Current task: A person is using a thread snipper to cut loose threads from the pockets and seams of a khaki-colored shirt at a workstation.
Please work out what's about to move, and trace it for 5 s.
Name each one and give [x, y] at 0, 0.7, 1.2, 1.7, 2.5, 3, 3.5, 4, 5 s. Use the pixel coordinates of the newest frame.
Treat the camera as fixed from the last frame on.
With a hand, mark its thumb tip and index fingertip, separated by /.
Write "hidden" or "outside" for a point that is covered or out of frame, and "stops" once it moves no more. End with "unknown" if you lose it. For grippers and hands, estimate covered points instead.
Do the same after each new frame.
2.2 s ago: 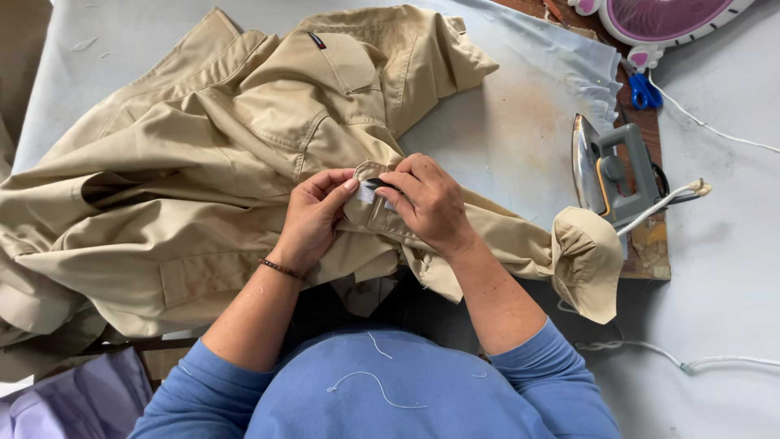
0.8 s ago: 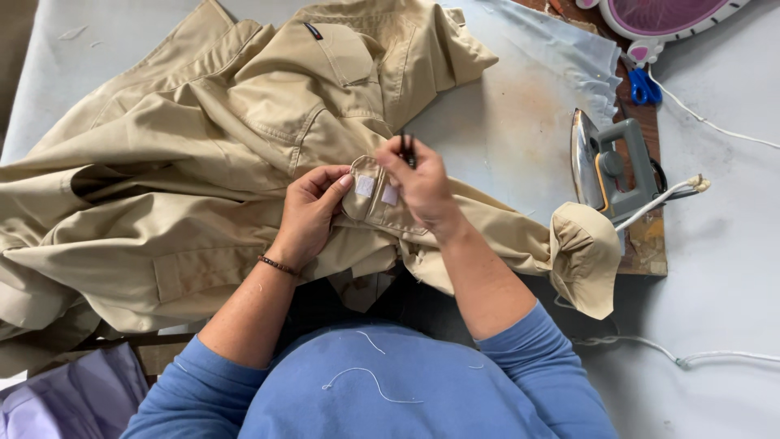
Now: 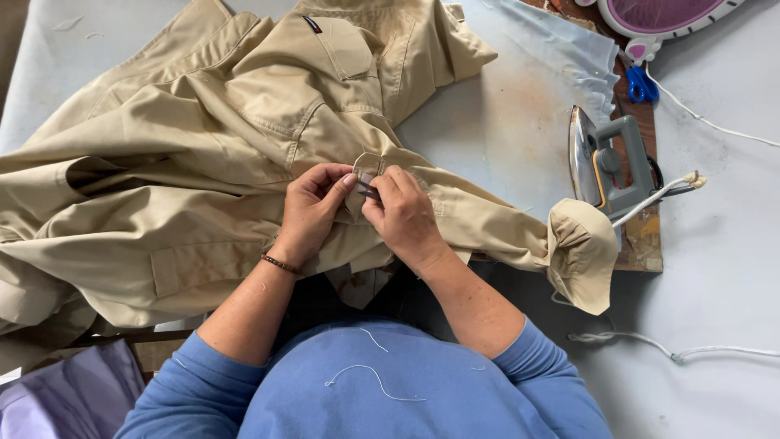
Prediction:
khaki shirt: [271, 167] [269, 162] [289, 160] [269, 172] [309, 191] [303, 193] [300, 192] [299, 191] [304, 196]
black thread snipper: [369, 190] [413, 181] [448, 175] [533, 57] [470, 221] [426, 241] [381, 204] [363, 209] [386, 231]
left hand: [355, 183]/[355, 177] [393, 225]/[392, 212] [332, 161]/[332, 163] [231, 216]/[261, 207] [369, 259]/[343, 177] [351, 224]/[347, 227] [345, 218]/[338, 223] [351, 219]/[344, 222] [377, 185]/[370, 173]
right hand: [376, 199]/[377, 200] [390, 184]/[398, 167] [421, 188]/[425, 179] [547, 30]/[547, 32] [465, 222]/[460, 195] [422, 235]/[415, 217] [379, 217]/[374, 201] [366, 216]/[372, 216] [372, 246]/[382, 217]

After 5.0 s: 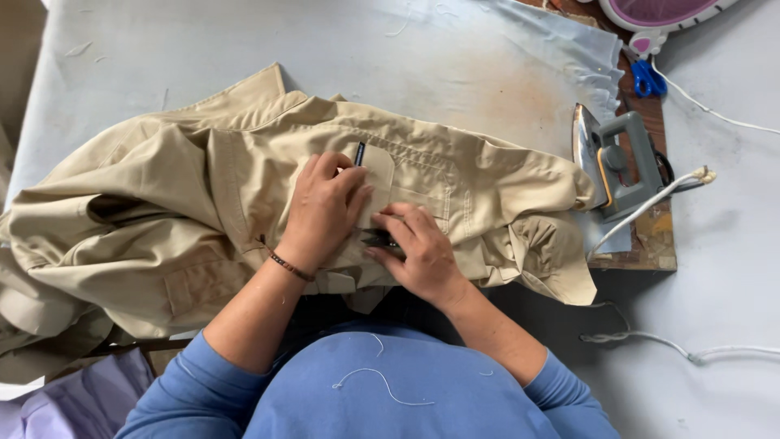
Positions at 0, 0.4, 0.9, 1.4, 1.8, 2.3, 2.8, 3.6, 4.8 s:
black thread snipper: [380, 239] [383, 239] [437, 215] [401, 229] [391, 241] [390, 243] [387, 241] [374, 194] [373, 194]
left hand: [371, 193]/[363, 182] [335, 182]/[335, 180] [395, 249]/[375, 211] [337, 204]/[331, 192] [339, 203]/[338, 190] [331, 209]/[334, 191] [348, 203]/[342, 206] [314, 173]/[318, 180] [325, 194]/[315, 198]
right hand: [367, 255]/[376, 225] [368, 253]/[375, 226] [410, 214]/[410, 201] [389, 231]/[380, 208] [386, 239]/[372, 216] [387, 236]/[376, 219] [385, 240]/[374, 217] [364, 204]/[369, 188] [364, 202]/[372, 195]

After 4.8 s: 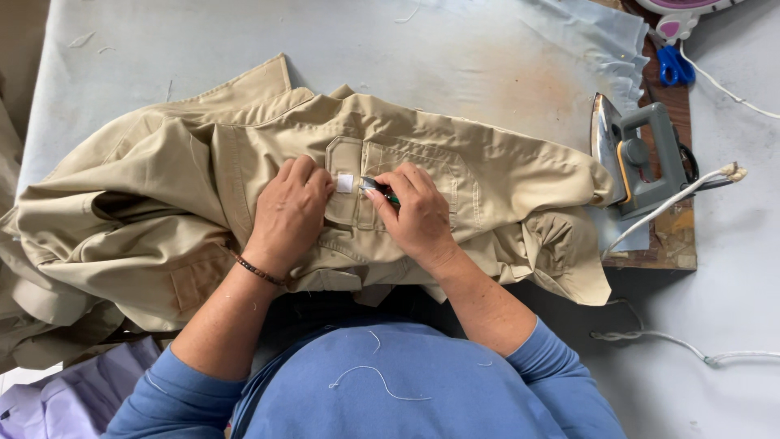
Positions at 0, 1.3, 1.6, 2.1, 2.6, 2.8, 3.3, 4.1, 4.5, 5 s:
black thread snipper: [381, 190] [349, 188] [347, 190] [399, 185] [372, 190] [359, 194] [392, 164] [353, 189] [377, 171] [377, 185]
left hand: [332, 189]/[322, 193] [330, 189]/[320, 192] [318, 180]/[315, 183] [338, 188]/[322, 150] [337, 187]/[320, 169] [342, 191]/[324, 172] [332, 187]/[316, 176] stops
right hand: [372, 198]/[381, 190] [351, 201]/[358, 194] [347, 198]/[353, 196] [390, 191]/[396, 183] [356, 195]/[362, 190] [365, 197]/[364, 196] [365, 178]/[366, 175] [355, 196]/[362, 194] [358, 192]/[360, 188] [366, 195]/[365, 171]

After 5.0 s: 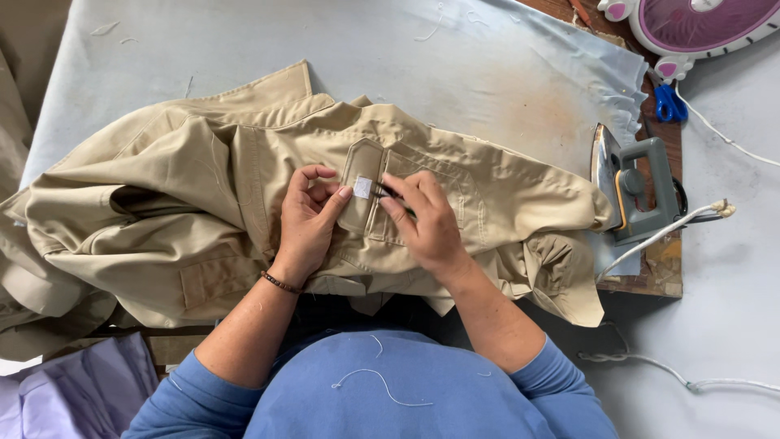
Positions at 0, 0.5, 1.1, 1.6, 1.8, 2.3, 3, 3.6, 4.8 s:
black thread snipper: [395, 196] [378, 201] [422, 186] [449, 197] [441, 196] [405, 196] [455, 195] [414, 203] [443, 213]
left hand: [344, 194]/[330, 183] [345, 195]/[331, 184] [348, 201]/[345, 184] [390, 195]/[375, 192] [382, 189]/[373, 190] [386, 183]/[376, 183] [398, 203]/[388, 198] [394, 186]/[384, 187] [389, 222]/[395, 219]
right hand: [384, 205]/[384, 182] [375, 210]/[382, 203] [412, 186]/[414, 180] [438, 191]/[434, 186] [427, 192]/[425, 186] [390, 199]/[398, 193] [437, 185]/[438, 179] [399, 206]/[407, 201] [417, 211]/[423, 201]

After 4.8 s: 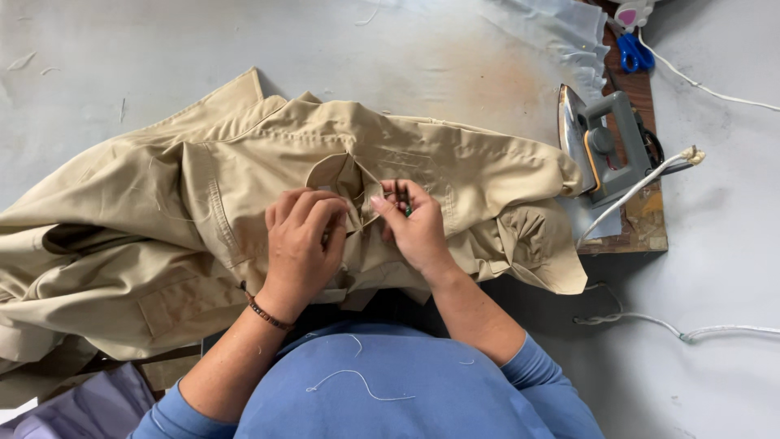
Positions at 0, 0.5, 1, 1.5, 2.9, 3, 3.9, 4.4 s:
khaki shirt: [283, 213] [290, 220] stops
left hand: [342, 222]/[346, 218] [369, 197]/[386, 168] [369, 208]/[369, 204] [370, 204]/[368, 202] stops
right hand: [375, 205]/[381, 193] [389, 211]/[384, 202] [389, 213]/[389, 205] [386, 220]/[393, 209] [389, 210]/[396, 208] [389, 209]/[394, 206] [389, 207]/[392, 202] [377, 214]/[394, 186]

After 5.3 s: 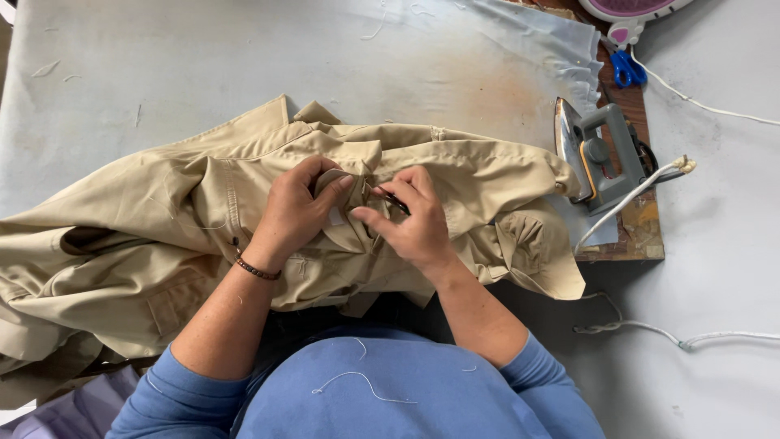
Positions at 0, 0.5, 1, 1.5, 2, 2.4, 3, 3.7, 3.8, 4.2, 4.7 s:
black thread snipper: [392, 200] [417, 182] [404, 185] [376, 198] [371, 205] [382, 211] [432, 235] [376, 221] stops
left hand: [349, 183]/[343, 182] [347, 185]/[340, 158] [364, 191]/[368, 192] [349, 220]/[346, 222] [329, 205]/[322, 206] [331, 208]/[318, 178] [356, 235]/[332, 257] [119, 187]/[108, 118] [164, 177]/[172, 148] [132, 173]/[140, 168] [216, 258]/[197, 266]
right hand: [358, 218]/[378, 198] [389, 193]/[395, 205] [365, 198]/[374, 196] [374, 212]/[375, 189] [372, 216]/[377, 212] [357, 214]/[367, 197] [408, 249]/[426, 278] [374, 225]/[357, 204] stops

